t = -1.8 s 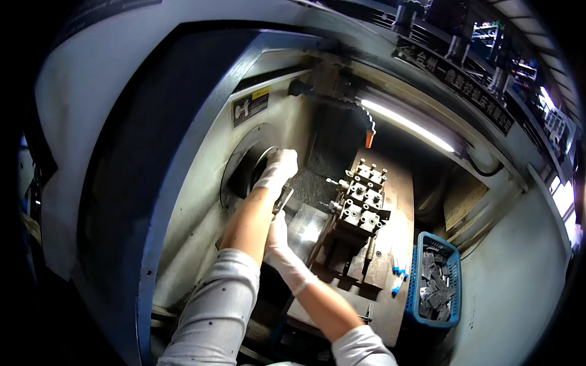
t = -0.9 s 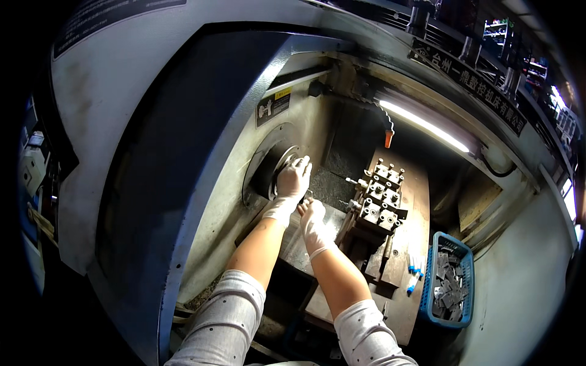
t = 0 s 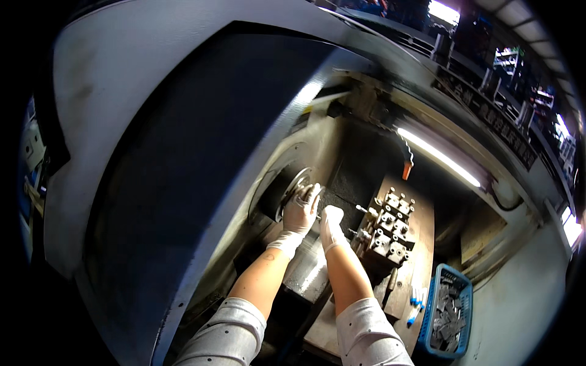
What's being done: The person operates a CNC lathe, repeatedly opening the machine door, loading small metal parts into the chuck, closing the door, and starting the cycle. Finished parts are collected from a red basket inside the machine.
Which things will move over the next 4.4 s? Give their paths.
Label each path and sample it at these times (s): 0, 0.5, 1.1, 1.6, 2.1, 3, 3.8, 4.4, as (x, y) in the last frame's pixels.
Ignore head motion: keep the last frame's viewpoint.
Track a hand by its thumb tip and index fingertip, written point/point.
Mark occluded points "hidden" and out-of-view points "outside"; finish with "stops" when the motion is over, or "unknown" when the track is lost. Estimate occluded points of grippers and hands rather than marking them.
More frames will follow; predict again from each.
metal hex key: (320, 217) (346, 179) (343, 187) (318, 233) stops
flat metal plate with holes: hidden hidden (322, 208) (319, 206) (323, 204) (447, 340) (442, 333) hidden
left hand: (318, 197)/(318, 185) (323, 192)/(322, 182) (275, 281)/(273, 271) (263, 299)/(264, 291) (270, 302)/(272, 295) outside (338, 360)/(333, 358) outside
right hand: (330, 205)/(326, 209) (339, 185)/(341, 186) (337, 202)/(326, 198) (310, 214)/(319, 194) (320, 198)/(317, 201) (448, 351)/(457, 343) outside outside

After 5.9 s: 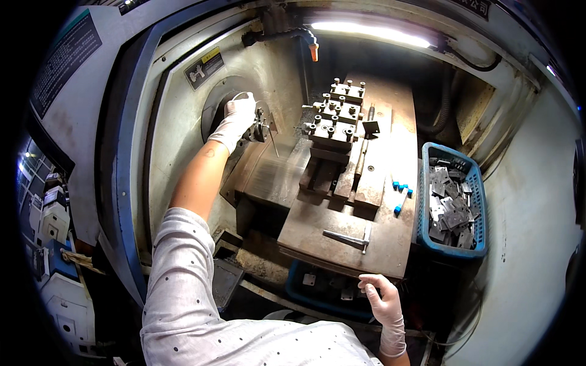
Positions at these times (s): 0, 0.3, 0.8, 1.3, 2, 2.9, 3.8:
metal hex key: (274, 144) (274, 144) (282, 121) (289, 103) hidden (304, 112) (283, 143)
flat metal plate with holes: (363, 287) (353, 286) (270, 131) (267, 127) hidden hidden hidden
left hand: (252, 111)/(246, 100) (252, 125)/(237, 102) (262, 122)/(251, 102) (265, 135)/(247, 123) (272, 136)/(254, 125) (265, 110)/(260, 103) (269, 103)/(267, 101)
right hand: (366, 286)/(363, 278) (356, 287)/(353, 279) (273, 140)/(275, 131) (281, 129)/(280, 115) (268, 108)/(268, 110) (297, 109)/(288, 118) (283, 135)/(285, 141)

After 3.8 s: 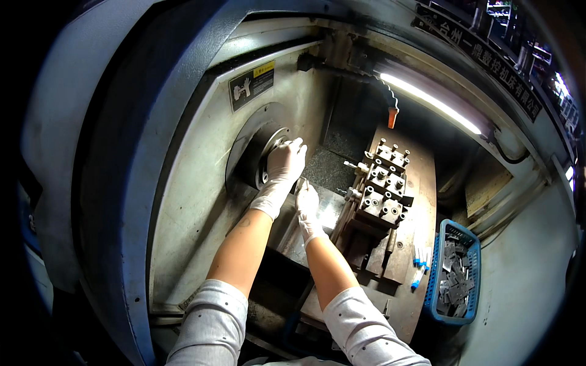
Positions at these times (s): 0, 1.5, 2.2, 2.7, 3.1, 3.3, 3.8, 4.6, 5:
metal hex key: (299, 187) (359, 279) hidden hidden hidden hidden hidden hidden hidden
round steel lathe chuck: (277, 157) (263, 177) (263, 177) hidden hidden hidden hidden hidden hidden
left hand: (305, 146)/(301, 142) (329, 186)/(297, 152) (75, 236)/(45, 205) unknown
right hand: (303, 180)/(302, 186) (371, 281)/(370, 273) outside outside unknown

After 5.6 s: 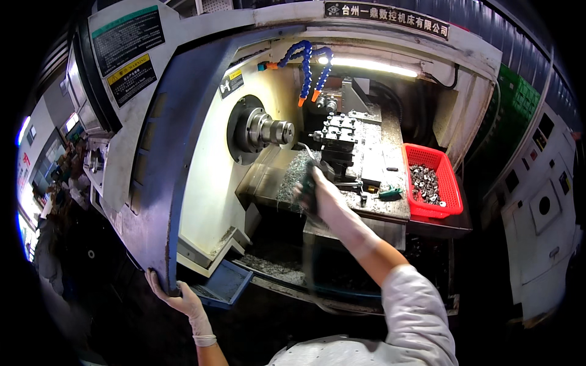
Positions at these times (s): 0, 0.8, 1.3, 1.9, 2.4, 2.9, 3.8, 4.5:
air blow gun with hose: (309, 181) (349, 200) (415, 271) hidden hidden hidden hidden hidden
small round metal blank: hidden hidden hidden hidden (305, 276) (297, 136) hidden hidden
left hand: (175, 286)/(150, 274) (175, 290)/(154, 278) (162, 286)/(137, 276) (163, 286)/(137, 277) (171, 290)/(145, 281) (178, 296)/(156, 286) (85, 188)/(79, 172) (131, 180)/(106, 164)
right hand: (317, 167)/(308, 179) (353, 179)/(342, 178) (411, 274)/(419, 267) (341, 274)/(340, 268) (308, 273)/(302, 274) (294, 133)/(295, 136) (283, 132)/(296, 131) (291, 127)/(295, 127)

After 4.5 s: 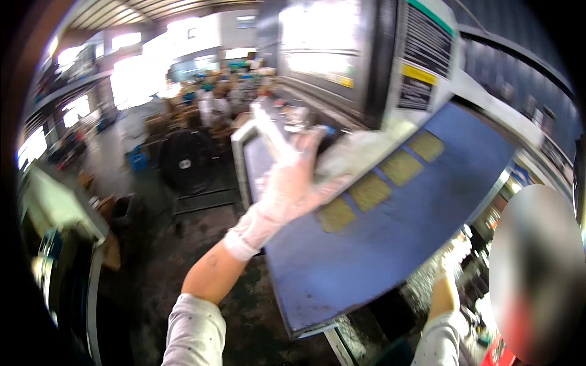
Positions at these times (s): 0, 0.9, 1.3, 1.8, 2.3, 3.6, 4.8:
left hand: (340, 178)/(319, 133) outside unknown

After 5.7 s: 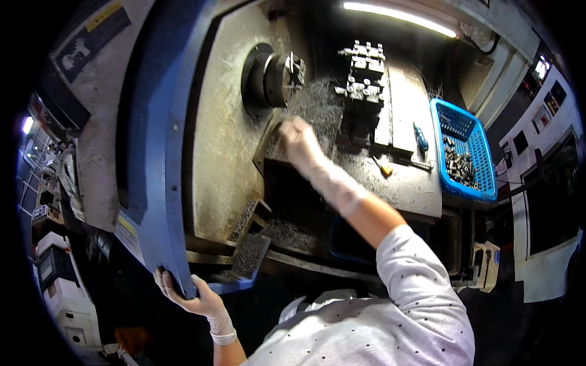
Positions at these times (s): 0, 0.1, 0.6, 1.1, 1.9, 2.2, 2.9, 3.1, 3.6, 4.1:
small dark metal workpiece: (283, 129) (311, 90) (303, 90) (291, 73) (295, 77) stops
teal-handled hand tool: (421, 140) (421, 140) (421, 140) (421, 140) (420, 139) (420, 139) (345, 49) (326, 43) (327, 51) (346, 48)
left hand: (187, 279)/(160, 274) (187, 280)/(163, 274) (189, 293)/(168, 287) (199, 286)/(176, 278) (92, 190)/(71, 174) (83, 190)/(66, 177) (82, 205)/(64, 197) (82, 211)/(64, 204) (81, 207)/(63, 197) (86, 206)/(65, 195)
right hand: (289, 129)/(287, 132) (306, 91)/(304, 93) (300, 90)/(299, 96) (295, 68)/(297, 65) (384, 123)/(385, 113) (417, 136)/(418, 131) (352, 50)/(351, 48) (336, 40)/(338, 41) (336, 46)/(336, 48) (351, 44)/(353, 44)

